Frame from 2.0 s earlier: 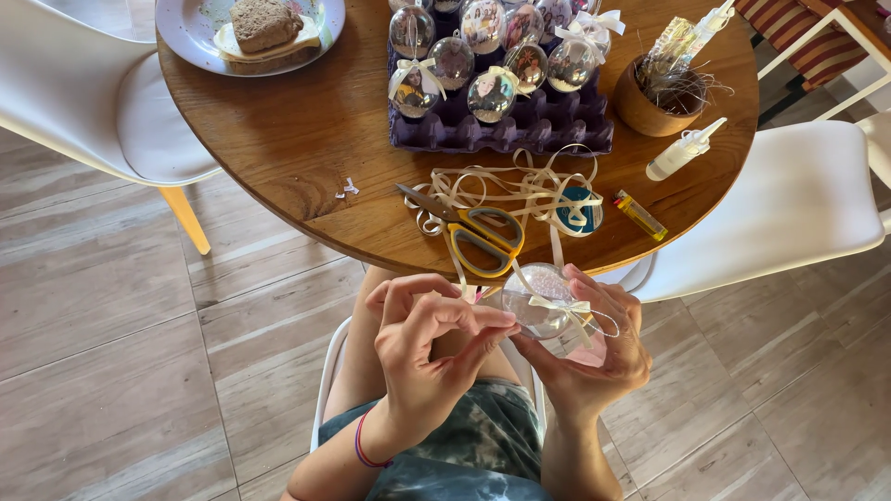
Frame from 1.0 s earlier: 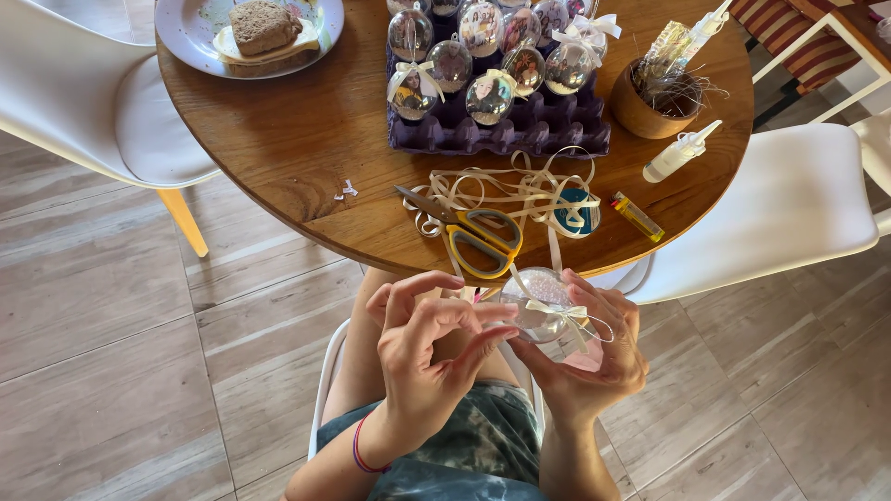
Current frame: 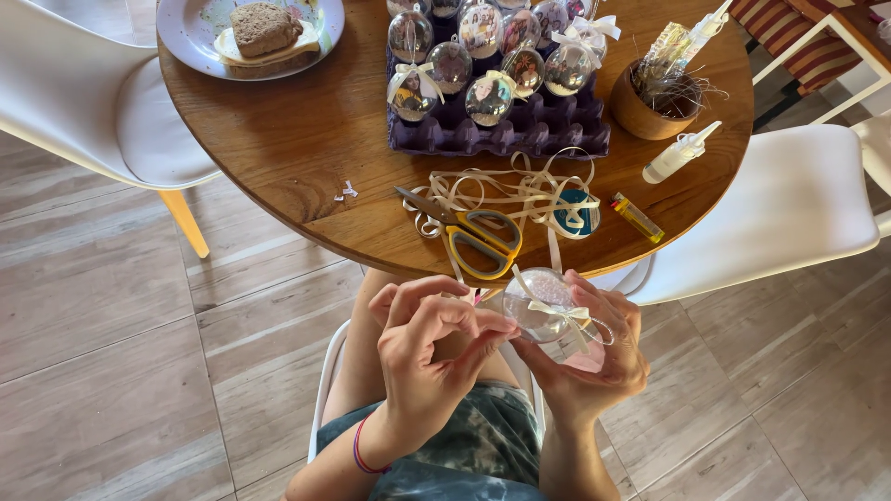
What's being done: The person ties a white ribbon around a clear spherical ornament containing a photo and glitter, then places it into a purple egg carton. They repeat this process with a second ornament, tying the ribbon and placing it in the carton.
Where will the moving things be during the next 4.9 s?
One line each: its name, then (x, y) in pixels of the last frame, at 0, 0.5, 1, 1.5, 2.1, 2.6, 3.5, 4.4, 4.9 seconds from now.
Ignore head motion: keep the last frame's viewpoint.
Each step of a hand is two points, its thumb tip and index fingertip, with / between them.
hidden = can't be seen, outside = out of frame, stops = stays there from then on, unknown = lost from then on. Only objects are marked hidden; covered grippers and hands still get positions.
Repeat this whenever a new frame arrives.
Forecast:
clear photo ornament with cream bow: (537, 305) (536, 304) (537, 304) (535, 305) (536, 307) (540, 296) (542, 293) (598, 104) (596, 105)
left hand: (508, 321)/(473, 332) (509, 321)/(471, 334) (509, 321)/(469, 338) (504, 322)/(472, 342) (516, 334)/(473, 341) (400, 307)/(413, 290) (427, 360)/(434, 355) (369, 320)/(390, 307) (380, 318)/(399, 313)
right hand: (501, 324)/(574, 300) (502, 321)/(573, 300) (501, 319)/(573, 296) (502, 318)/(573, 297) (504, 324)/(572, 298) (510, 328)/(573, 277) (516, 318)/(576, 275) (581, 119)/(628, 79) (578, 118)/(624, 84)

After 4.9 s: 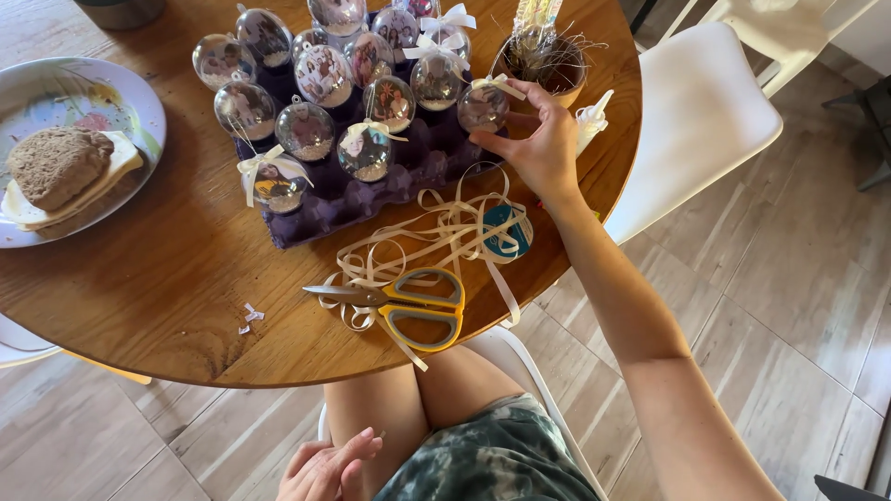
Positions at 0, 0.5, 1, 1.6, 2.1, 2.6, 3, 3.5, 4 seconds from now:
left hand: (345, 458)/(366, 431) (353, 465)/(374, 445) (374, 456)/(392, 449) outside/(535, 423) outside (487, 495)/(403, 494) outside (140, 413)/(182, 394) (136, 323)/(177, 316)
right hand: (470, 136)/(502, 83) (496, 127)/(560, 45) (551, 351)/(551, 357) outside outside/(467, 498) (519, 398)/(525, 361) (553, 352)/(516, 336) (523, 236)/(501, 225) (352, 184)/(375, 73)

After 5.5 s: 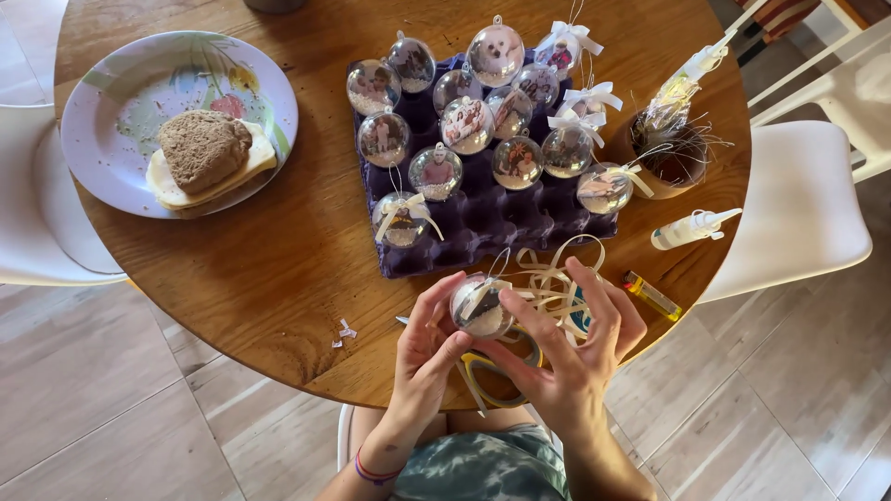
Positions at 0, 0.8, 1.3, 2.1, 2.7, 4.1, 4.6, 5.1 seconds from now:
clear photo ornament with cream bow: (482, 306) (486, 310) (486, 311) (486, 313) (485, 317) (504, 339) (532, 366) (526, 348)
left hand: (465, 332)/(462, 276) (471, 334)/(469, 278) (471, 335)/(470, 279) (471, 336)/(468, 280) (470, 340)/(470, 283) (496, 368)/(502, 306) (538, 424)/(526, 322) (324, 389)/(285, 360)
right hand: (473, 334)/(508, 293) (477, 334)/(503, 296) (480, 338)/(507, 298) (527, 349)/(548, 343) (471, 349)/(496, 308) (512, 381)/(573, 295) (529, 408)/(598, 321) (513, 387)/(575, 305)

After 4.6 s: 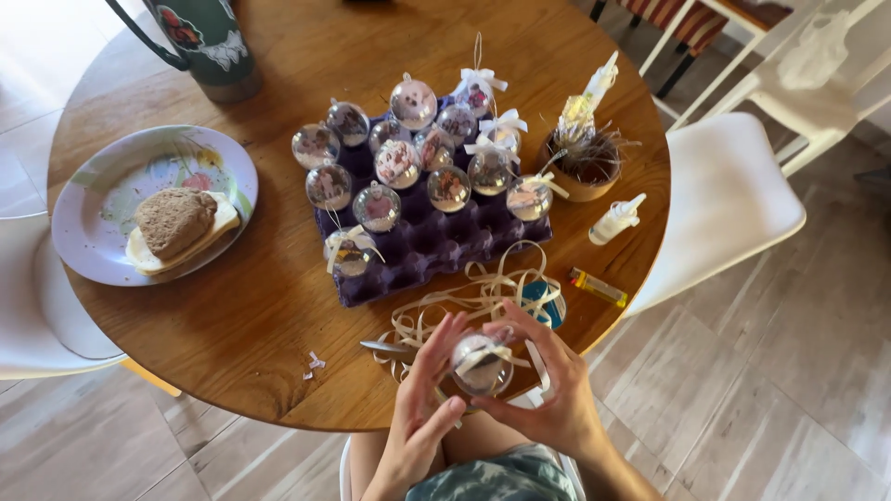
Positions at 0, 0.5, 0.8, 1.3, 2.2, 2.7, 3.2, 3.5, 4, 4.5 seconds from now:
clear photo ornament with cream bow: (482, 365) (469, 354) (459, 362) (607, 245) (450, 93) (565, 89) (641, 87) (596, 147) (587, 159) (588, 159)
left hand: (457, 398)/(451, 318) (284, 409)/(244, 386) (290, 405)/(246, 393) (366, 380)/(336, 362) (351, 373)/(332, 349) (361, 366)/(349, 346) (362, 358)/(346, 342) (366, 348)/(344, 333) stops
right hand: (469, 396)/(508, 304) (462, 384)/(499, 299) (454, 391)/(492, 304) (591, 288)/(659, 187) (480, 122)/outside unknown

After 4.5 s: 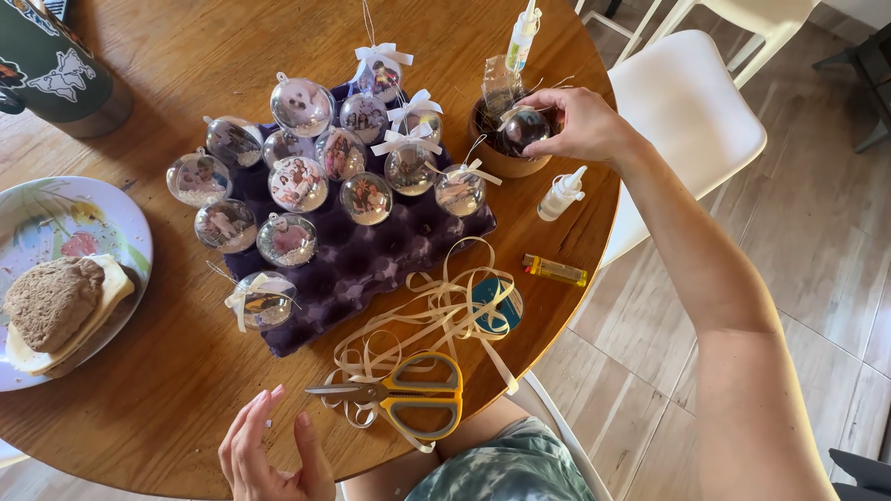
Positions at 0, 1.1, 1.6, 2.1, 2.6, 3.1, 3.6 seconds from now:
clear photo ornament with cream bow: (523, 129) (520, 134) (494, 146) stops
clear ornament with white dog photo: (302, 106) (302, 106) (302, 106) (302, 106) (300, 104) (314, 235) (341, 257)
left hand: (299, 410)/(267, 398) (296, 411)/(271, 401) (283, 428)/(265, 408) (281, 437)/(262, 421) (281, 437)/(259, 424) (284, 436)/(266, 420) (292, 425)/(276, 409)
right hand: (524, 156)/(520, 110) (522, 152)/(526, 111) (578, 126)/(572, 121) (255, 180)/(258, 58) (294, 126)/(289, 63) (323, 262)/(300, 205) (347, 290)/(328, 224)

